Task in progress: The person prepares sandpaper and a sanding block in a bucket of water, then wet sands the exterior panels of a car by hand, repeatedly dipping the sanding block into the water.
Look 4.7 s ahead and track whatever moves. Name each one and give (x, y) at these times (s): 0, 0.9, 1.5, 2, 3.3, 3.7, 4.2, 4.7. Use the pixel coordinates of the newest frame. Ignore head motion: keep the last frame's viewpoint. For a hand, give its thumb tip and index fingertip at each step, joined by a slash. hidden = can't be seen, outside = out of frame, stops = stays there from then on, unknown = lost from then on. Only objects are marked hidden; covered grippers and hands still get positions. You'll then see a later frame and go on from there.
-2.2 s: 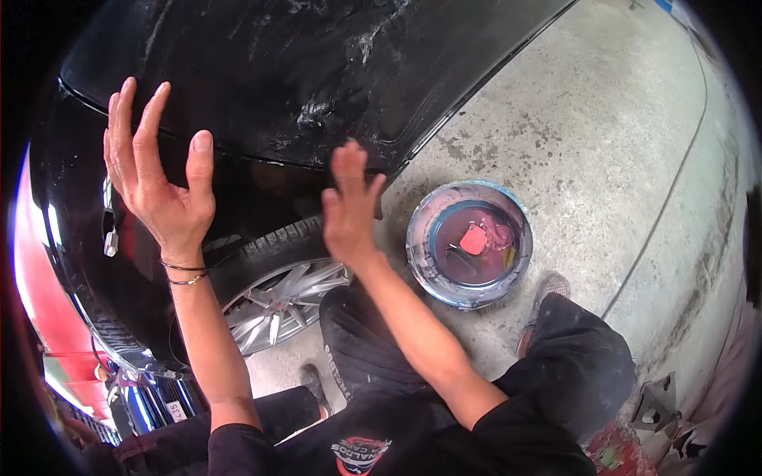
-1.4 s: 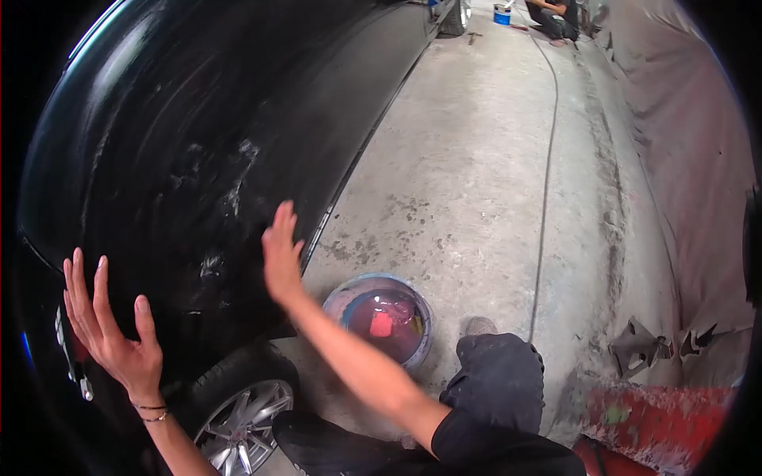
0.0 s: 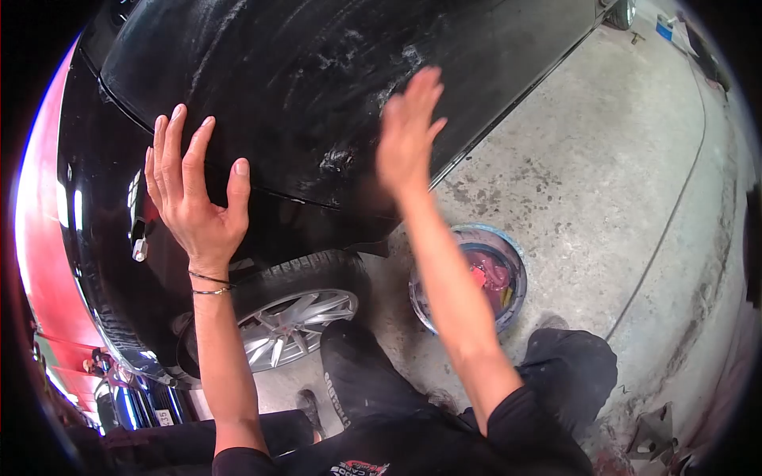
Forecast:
sanding block wrapped in black sandpaper: hidden (370, 141) (398, 113) (398, 148) (446, 189) (460, 267) (496, 277) (498, 256)
right hand: (390, 104)/(422, 75) (346, 180)/(370, 137) (373, 126)/(400, 85) (366, 179)/(396, 146) (451, 182)/(443, 187) (456, 290)/(460, 269) (509, 292)/(495, 263) (509, 265)/(487, 248)

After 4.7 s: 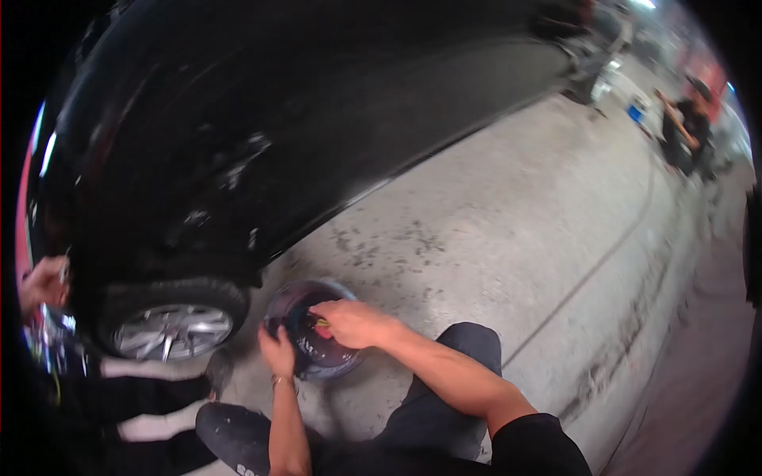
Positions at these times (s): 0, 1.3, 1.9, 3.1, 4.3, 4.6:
sanding block wrapped in black sandpaper: (320, 321) (396, 296) (404, 302) hidden (208, 104) (265, 174)
blue plastic bucket: (312, 328) (383, 307) (392, 304) (384, 296) (376, 305) (370, 308)
left hand: (280, 329)/(259, 322) (369, 266)/(349, 270) (363, 270)/(353, 253) (342, 275)/(327, 266) (341, 273)/(335, 271) (343, 271)/(337, 269)
right hand: (327, 331)/(314, 311) (402, 310)/(400, 291) (392, 326)/(392, 296) (244, 48)/(280, 3) (205, 103)/(208, 58) (252, 59)/(288, 8)

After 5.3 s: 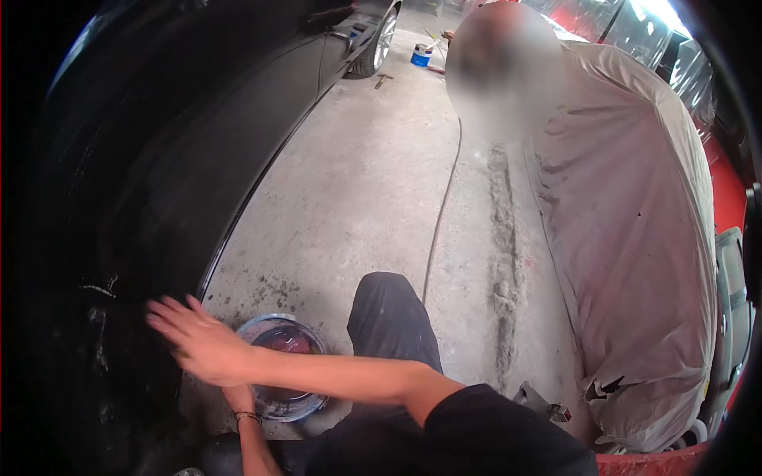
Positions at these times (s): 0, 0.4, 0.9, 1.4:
sanding block wrapped in black sandpaper: (252, 362) (291, 363) (167, 210) (152, 123)
right hand: (183, 359)/(155, 314) (301, 378)/(288, 357) (145, 230)/(151, 188) (129, 128)/(158, 86)

